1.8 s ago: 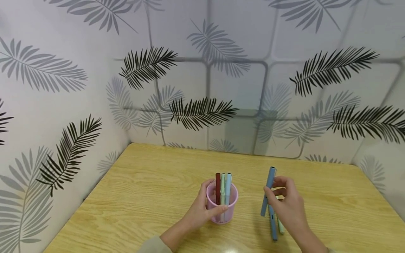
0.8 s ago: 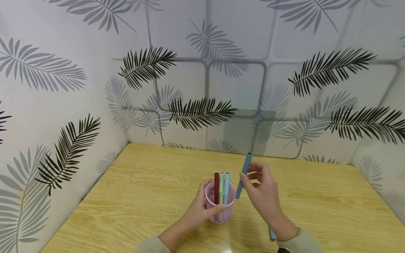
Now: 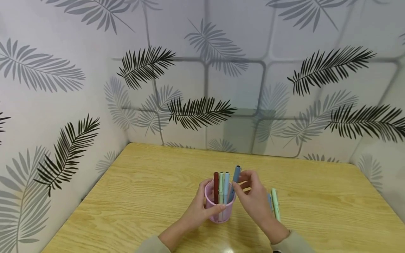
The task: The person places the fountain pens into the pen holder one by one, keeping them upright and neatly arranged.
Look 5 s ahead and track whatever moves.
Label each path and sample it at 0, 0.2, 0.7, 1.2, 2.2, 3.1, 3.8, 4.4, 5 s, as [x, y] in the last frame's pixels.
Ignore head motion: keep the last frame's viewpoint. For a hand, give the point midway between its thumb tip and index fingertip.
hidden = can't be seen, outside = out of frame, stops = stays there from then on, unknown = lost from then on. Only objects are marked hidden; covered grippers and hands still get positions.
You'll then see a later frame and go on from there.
right hand: [235, 174] [235, 177] [238, 180] [243, 182] [257, 185] [272, 190] [273, 194] [274, 197] [277, 193]

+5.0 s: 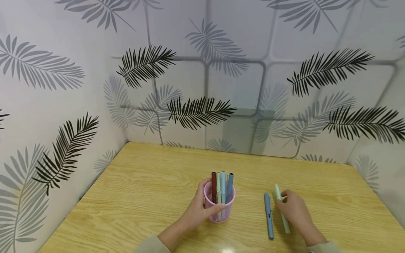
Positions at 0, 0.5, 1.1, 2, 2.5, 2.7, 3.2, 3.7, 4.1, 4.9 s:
light green fountain pen: [282, 209] [280, 204] [273, 199] [252, 182] [238, 179] [236, 183] [232, 190] [229, 195] stops
right hand: [275, 193] [274, 188] [268, 182] [250, 173] [239, 171] [237, 175] [234, 181] [236, 185] [242, 186] [256, 186]

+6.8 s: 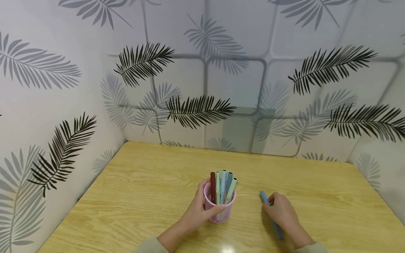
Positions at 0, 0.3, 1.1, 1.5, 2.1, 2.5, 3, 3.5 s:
dark blue fountain pen: [271, 215] [269, 211] [262, 204] [256, 199] [249, 192] [244, 181] [234, 185] [221, 198]
right hand: [263, 197] [261, 193] [255, 186] [250, 182] [246, 179] [243, 173] [235, 177] [234, 181]

